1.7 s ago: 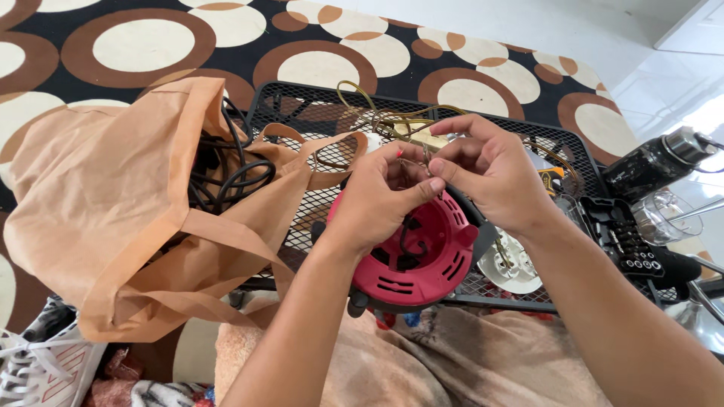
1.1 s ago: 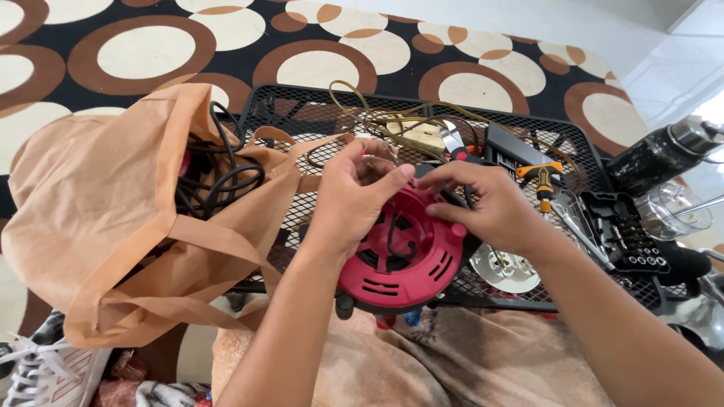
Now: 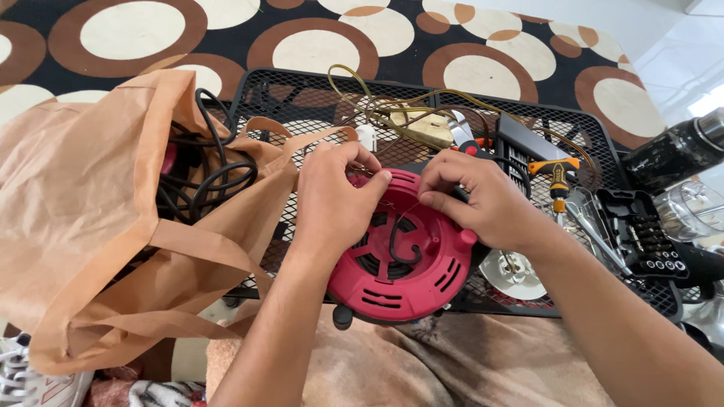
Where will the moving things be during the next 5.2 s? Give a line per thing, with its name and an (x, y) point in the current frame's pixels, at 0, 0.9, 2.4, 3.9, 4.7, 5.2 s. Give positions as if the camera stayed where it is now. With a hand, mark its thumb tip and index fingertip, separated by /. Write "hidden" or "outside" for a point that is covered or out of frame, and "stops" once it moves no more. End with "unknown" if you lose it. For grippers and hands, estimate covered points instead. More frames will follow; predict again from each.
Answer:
red and black cable reel: (399, 249) (386, 244) stops
left hand: (386, 176)/(371, 174) (407, 208)/(398, 202) (389, 211)/(384, 203) (399, 212)/(394, 201) (405, 208)/(400, 195) (404, 207)/(399, 203)
right hand: (424, 201)/(427, 196) (412, 191)/(413, 196) (413, 198)/(407, 176) (413, 201)/(423, 211) (424, 174)/(407, 186) (423, 186)/(408, 180)

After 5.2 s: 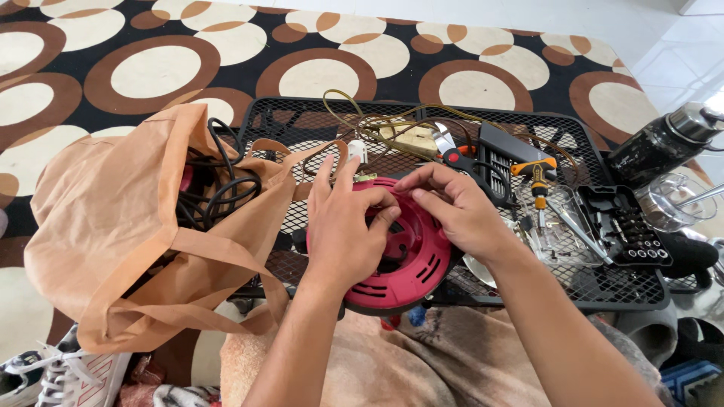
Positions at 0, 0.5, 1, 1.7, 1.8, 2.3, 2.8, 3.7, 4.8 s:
left hand: (396, 213)/(392, 211) (399, 212)/(396, 214) (398, 216)/(400, 221) (406, 215)/(407, 211) (406, 215)/(402, 210) (406, 212)/(404, 206) (411, 218)/(407, 215) (406, 219)/(405, 215) (399, 215)/(398, 206)
right hand: (414, 194)/(400, 189) (413, 214)/(401, 193) (425, 207)/(425, 187) (423, 217)/(418, 205) (418, 215)/(423, 207) (432, 194)/(427, 185) (420, 211)/(419, 205) (416, 208)/(417, 204) (411, 214)/(403, 196)

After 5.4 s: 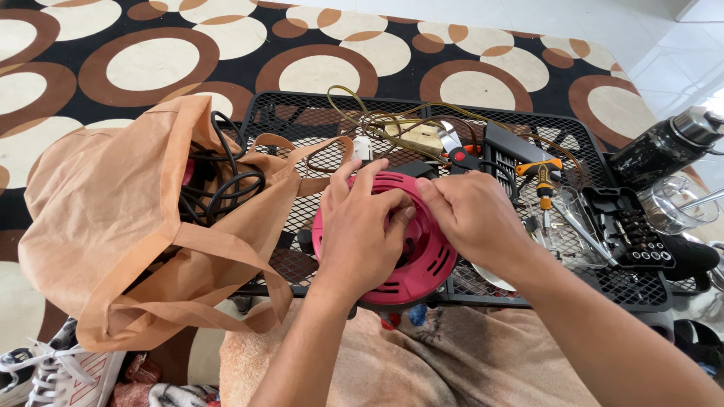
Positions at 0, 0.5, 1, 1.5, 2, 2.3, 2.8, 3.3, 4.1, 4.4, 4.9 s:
brass contact strips with small red indicator light: hidden hidden hidden hidden hidden hidden hidden (371, 166) (376, 185) stops
left hand: (408, 214)/(407, 208) (406, 214)/(403, 209) (390, 218)/(388, 209) (379, 218)/(375, 210) (391, 213)/(386, 208) (405, 211)/(402, 202) (417, 209)/(411, 204) (395, 187)/(388, 186) (341, 153)/(334, 152) (367, 165)/(352, 166) (375, 148)/(375, 137)
right hand: (418, 184)/(437, 206) (412, 210)/(411, 203) (400, 207)/(405, 207) (388, 214)/(395, 208) (404, 206)/(405, 206) (426, 189)/(421, 203) (418, 169)/(406, 158) (414, 157)/(400, 152) (424, 222)/(432, 202) (422, 224)/(430, 208) (413, 228)/(423, 210)

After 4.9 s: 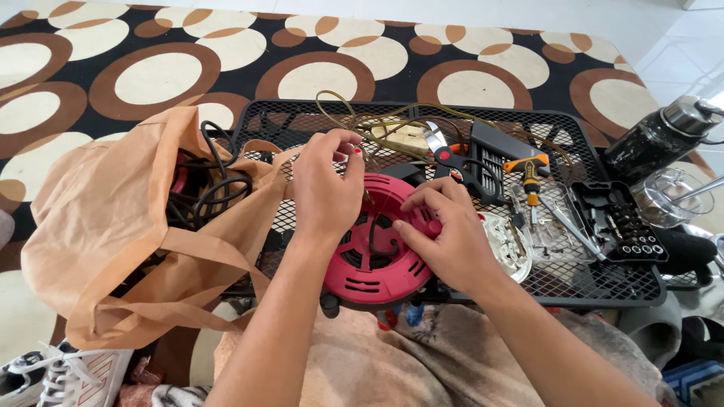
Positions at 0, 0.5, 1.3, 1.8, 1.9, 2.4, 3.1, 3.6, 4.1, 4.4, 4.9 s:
brass contact strips with small red indicator light: (364, 187) (383, 169) (388, 171) (387, 171) (384, 171) (365, 162) (374, 183) (367, 175) hidden hidden hidden
left hand: (358, 153)/(358, 142) (360, 149)/(365, 141) (374, 152)/(375, 144) (385, 157)/(374, 149) (378, 152)/(369, 147) (367, 151)/(355, 148) (385, 195)/(382, 187) (394, 205)/(390, 200) (388, 216)/(387, 212) (389, 215)/(391, 209) (400, 213)/(396, 204)
right hand: (398, 229)/(408, 211) (418, 198)/(415, 185) (402, 174)/(390, 161) (399, 176)/(392, 159) (408, 169)/(401, 156) (400, 205)/(391, 181) (405, 203)/(406, 202) (418, 190)/(411, 185) (407, 204)/(401, 192) (406, 200)/(401, 188) (414, 209)/(412, 201)

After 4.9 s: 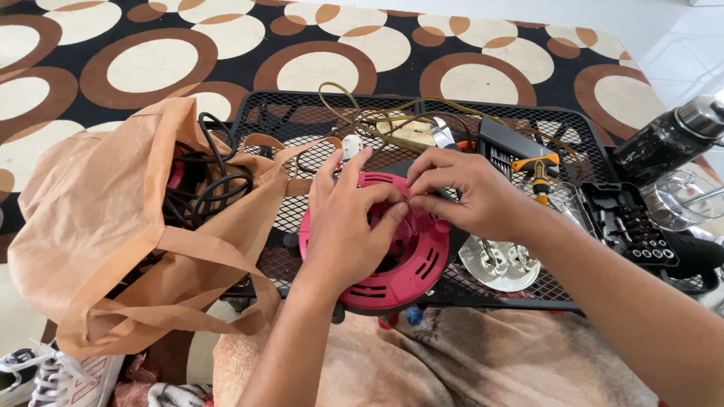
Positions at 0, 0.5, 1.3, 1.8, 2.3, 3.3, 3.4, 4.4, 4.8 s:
brass contact strips with small red indicator light: hidden hidden hidden hidden hidden (359, 172) (356, 180) (379, 171) (413, 173)
left hand: (403, 212)/(398, 202) (413, 207)/(413, 199) (416, 216)/(412, 211) (416, 210)/(412, 210) (417, 207)/(411, 206) (414, 209)/(405, 211) (416, 218)/(404, 220) (415, 218)/(405, 220) (407, 208)/(399, 212)
right hand: (417, 208)/(415, 200) (432, 191)/(428, 179) (429, 214)/(429, 213) (433, 205)/(426, 198) (430, 193)/(423, 197) (414, 160)/(405, 152) (402, 158)/(389, 150) (372, 169)/(379, 157) (417, 166)/(413, 161)

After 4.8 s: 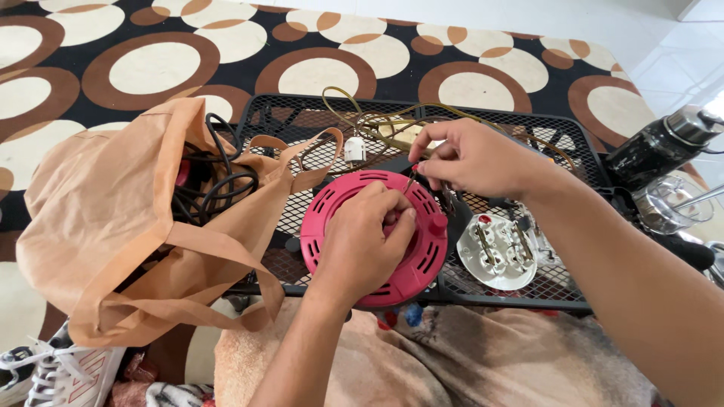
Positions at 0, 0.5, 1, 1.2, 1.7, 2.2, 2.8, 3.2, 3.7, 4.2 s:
brass contact strips with small red indicator light: (416, 179) (424, 179) (418, 179) (421, 184) (416, 185) (425, 190) stops
left hand: (411, 212)/(403, 216) (416, 206)/(412, 206) (414, 206)/(408, 206) (414, 208)/(404, 211) (407, 207)/(406, 206) (409, 210)/(409, 208) (406, 208)/(407, 201) stops
right hand: (420, 172)/(416, 167) (438, 166)/(430, 158) (433, 162)/(420, 176) (431, 160)/(419, 173) (425, 174)/(410, 171) (432, 176)/(427, 173) (430, 177)/(428, 171) (434, 177)/(419, 162) (431, 173)/(420, 162) (431, 172)/(422, 171)

